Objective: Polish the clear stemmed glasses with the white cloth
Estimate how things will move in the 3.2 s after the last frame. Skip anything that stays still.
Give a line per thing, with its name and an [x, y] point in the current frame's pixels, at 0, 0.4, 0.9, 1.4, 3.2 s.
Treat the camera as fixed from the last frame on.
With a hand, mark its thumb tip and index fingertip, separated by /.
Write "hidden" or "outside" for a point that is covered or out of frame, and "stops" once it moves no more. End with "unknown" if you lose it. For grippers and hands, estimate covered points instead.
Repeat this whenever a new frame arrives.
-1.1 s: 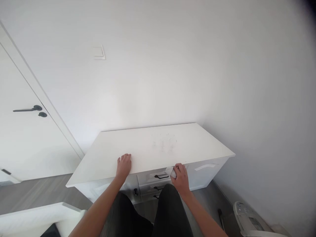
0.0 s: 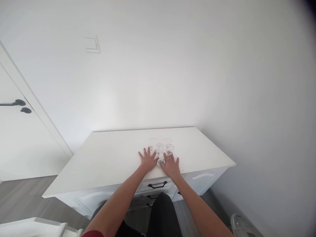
white cloth: [161, 163] [149, 164] [109, 169] [101, 171] [145, 198]
clear stemmed glass: [170, 150] [157, 150] [119, 152] [111, 153] [128, 158]
clear stemmed glass: [159, 149] [142, 151] [100, 156] [94, 156] [87, 161]
clear stemmed glass: [152, 145] [133, 147] [90, 152] [83, 154] [78, 159]
clear stemmed glass: [159, 142] [142, 143] [102, 147] [96, 148] [88, 153]
clear stemmed glass: [168, 142] [154, 143] [113, 145] [103, 147] [101, 152]
left hand: [158, 157]/[156, 151] [140, 160]/[138, 153] [101, 166]/[101, 159] [96, 166]/[96, 160] [118, 154]/[124, 150]
right hand: [163, 162]/[165, 153] [149, 164]/[151, 155] [109, 169]/[114, 158] [101, 170]/[105, 159] [152, 191]/[149, 184]

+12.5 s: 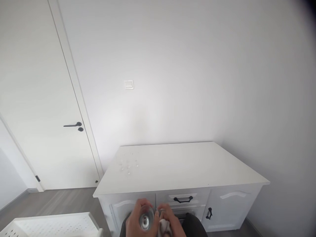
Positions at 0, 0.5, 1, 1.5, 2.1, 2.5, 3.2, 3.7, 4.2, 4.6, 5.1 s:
white cloth: [164, 227] [173, 212] [178, 171] [176, 171] [185, 212] [176, 205] [166, 203] [167, 198] [167, 203] [164, 203] [168, 210]
clear stemmed glass: [146, 220] [162, 196] [173, 159] [170, 157] [162, 159] stops
clear stemmed glass: [128, 169] [128, 169] [128, 169] [128, 169] [127, 166] [140, 175] [154, 194] [152, 196] [155, 204] [150, 204] [157, 214]
left hand: [158, 211]/[151, 210] [166, 224]/[161, 215] [152, 220]/outside [131, 189]/[132, 193] [122, 165]/[128, 165] [137, 176]/[138, 172] [162, 205]/[158, 189] [159, 199]/[157, 193] [155, 210]/[148, 196] [145, 194]/[142, 197] [147, 198]/[146, 210]
right hand: [159, 219]/[158, 222] [171, 194]/[171, 195] [174, 163]/[176, 164] [173, 163]/[176, 163] [190, 203]/[188, 206] [190, 197]/[183, 195] [164, 220]/[172, 187] [165, 224]/[158, 199] [172, 195]/[168, 184] [163, 220]/[159, 202] [163, 226]/[158, 211]

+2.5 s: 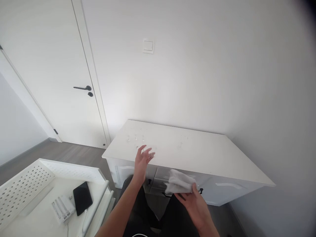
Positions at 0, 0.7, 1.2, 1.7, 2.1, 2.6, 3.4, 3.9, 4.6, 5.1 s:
white cloth: [179, 183] [174, 182] [176, 177] [175, 182] [173, 182] [177, 189] [177, 174] [175, 189] [163, 194] [167, 191]
clear stemmed glass: [150, 151] [164, 172] [162, 173] [165, 181] [159, 180] [165, 190] [164, 176] [171, 190] [173, 184] [176, 186]
left hand: [147, 151]/[146, 147] [173, 184]/[168, 168] [168, 177]/[165, 170] [164, 186]/[158, 172] [156, 170]/[151, 171] [155, 173]/[152, 182] [156, 178]/[153, 183] [171, 190]/[168, 196] [167, 195]/[167, 197] [172, 195]/[171, 201]
right hand: [196, 181]/[187, 177] [171, 196]/[183, 169] [170, 198]/[166, 176] [183, 178]/[178, 166] [171, 196]/[167, 180] [170, 200]/[166, 187] [190, 179]/[185, 162] [182, 196]/[176, 174] [161, 198]/[168, 181] [169, 192]/[174, 176]

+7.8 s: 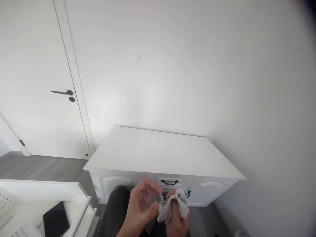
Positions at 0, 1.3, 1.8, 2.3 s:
white cloth: [175, 205] [175, 202] [171, 191] [157, 218]
clear stemmed glass: [155, 201] [151, 212] [145, 197] [148, 207]
left hand: [158, 199]/[156, 192] [167, 224]/[164, 214] [158, 197]/[152, 193] [159, 201]/[154, 198]
right hand: [172, 196]/[167, 200] [166, 203]/[161, 204] [170, 190]/[163, 192] [151, 214]/[151, 212]

